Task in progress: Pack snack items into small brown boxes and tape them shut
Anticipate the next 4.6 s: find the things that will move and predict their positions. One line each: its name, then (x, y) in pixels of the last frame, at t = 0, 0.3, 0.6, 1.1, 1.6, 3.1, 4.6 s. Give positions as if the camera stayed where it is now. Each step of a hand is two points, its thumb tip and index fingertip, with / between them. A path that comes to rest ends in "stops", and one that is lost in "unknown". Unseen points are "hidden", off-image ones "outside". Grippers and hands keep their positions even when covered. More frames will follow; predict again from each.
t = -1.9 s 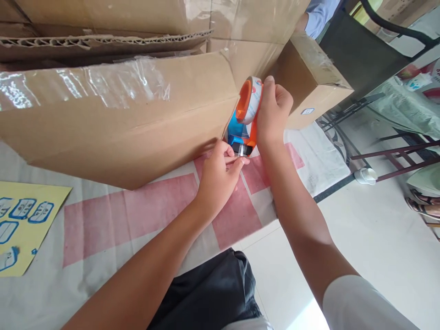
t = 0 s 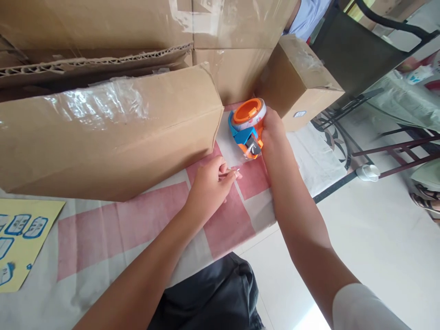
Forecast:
orange and blue tape dispenser: hidden (244, 128) (244, 127) (246, 124) (253, 122) stops
strip of clear tape: (241, 165) (243, 159) (234, 160) (234, 163) (245, 161) (182, 149) (118, 79)
left hand: (238, 173)/(222, 176) (238, 168)/(224, 170) (234, 165)/(232, 178) (232, 165)/(231, 176) (242, 169)/(240, 180) (185, 177)/(187, 160) (140, 110)/(112, 120)

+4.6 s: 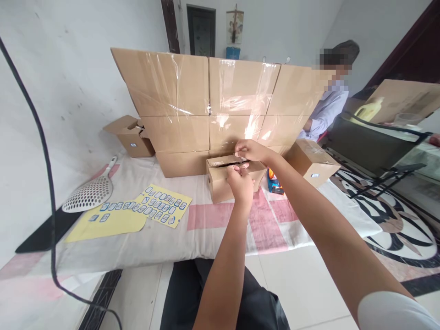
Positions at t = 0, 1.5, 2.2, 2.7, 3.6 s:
left hand: (244, 167)/(239, 169) (241, 182)/(245, 169) (243, 182)/(244, 170) (244, 182)/(245, 174) (222, 215)/(216, 199)
right hand: (239, 155)/(240, 157) (238, 151)/(239, 155) (232, 162)/(235, 151) (232, 158)/(238, 159) (258, 196)/(269, 164)

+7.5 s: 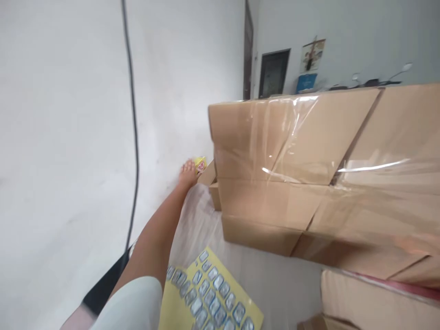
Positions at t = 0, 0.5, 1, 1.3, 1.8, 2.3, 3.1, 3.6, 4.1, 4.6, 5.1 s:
long brown cardboard box: (375, 307) (375, 307) (375, 307) (375, 307) (375, 307) hidden hidden outside outside outside outside
left hand: (205, 175)/(201, 167) (197, 176)/(191, 170) unknown

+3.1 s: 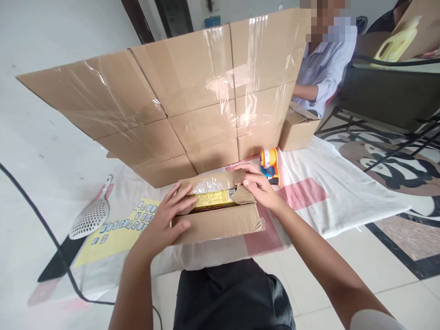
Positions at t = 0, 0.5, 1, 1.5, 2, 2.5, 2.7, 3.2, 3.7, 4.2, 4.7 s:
orange and blue tape dispenser: (269, 165) (269, 165) (267, 166) (263, 166) (256, 168) (255, 169) (257, 168) (266, 164) (266, 172) (263, 179) (267, 175)
long brown cardboard box: (217, 209) (212, 201) (209, 199) (208, 201) (214, 193) (216, 192) (216, 193) (204, 191) stops
left hand: (190, 220)/(193, 192) (188, 195)/(175, 177) (183, 195)/(180, 179) (184, 203)/(200, 193) (231, 200)/(225, 185) (229, 200)/(226, 185) (227, 202)/(223, 184) (272, 203)/(265, 182) (273, 188)/(269, 185) (268, 187)/(267, 194) (267, 192)/(270, 191)
right hand: (243, 181)/(236, 189) (249, 180)/(237, 173) (265, 163)/(266, 155) (264, 161)/(266, 169) (258, 165)/(260, 172) (257, 165)/(258, 172) (259, 163)/(259, 171) (274, 157)/(271, 167) (269, 159)/(266, 167) (263, 158)/(261, 170) (267, 155)/(265, 168)

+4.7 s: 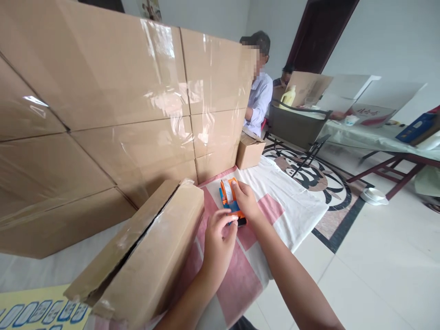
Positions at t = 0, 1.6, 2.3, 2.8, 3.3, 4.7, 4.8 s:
orange and blue tape dispenser: (232, 199) (241, 196) (236, 203) (239, 189) stops
long brown cardboard box: (143, 257) (143, 257) (143, 257) (143, 257) (143, 257) (139, 262) (133, 270)
strip of clear tape: hidden (244, 227) (237, 227) (234, 228) (235, 222) (147, 228) (148, 230)
left hand: (236, 222)/(240, 219) (245, 236)/(235, 239) (237, 230)/(233, 231) (236, 228)/(226, 232) (232, 224)/(224, 232) (149, 303)/(146, 291) (142, 315)/(142, 304)
right hand: (231, 178)/(229, 192) (248, 171)/(247, 185) (240, 178)/(241, 185) (245, 169)/(241, 181) (237, 215)/(234, 211) (139, 224)/(152, 226) (141, 226)/(154, 228)

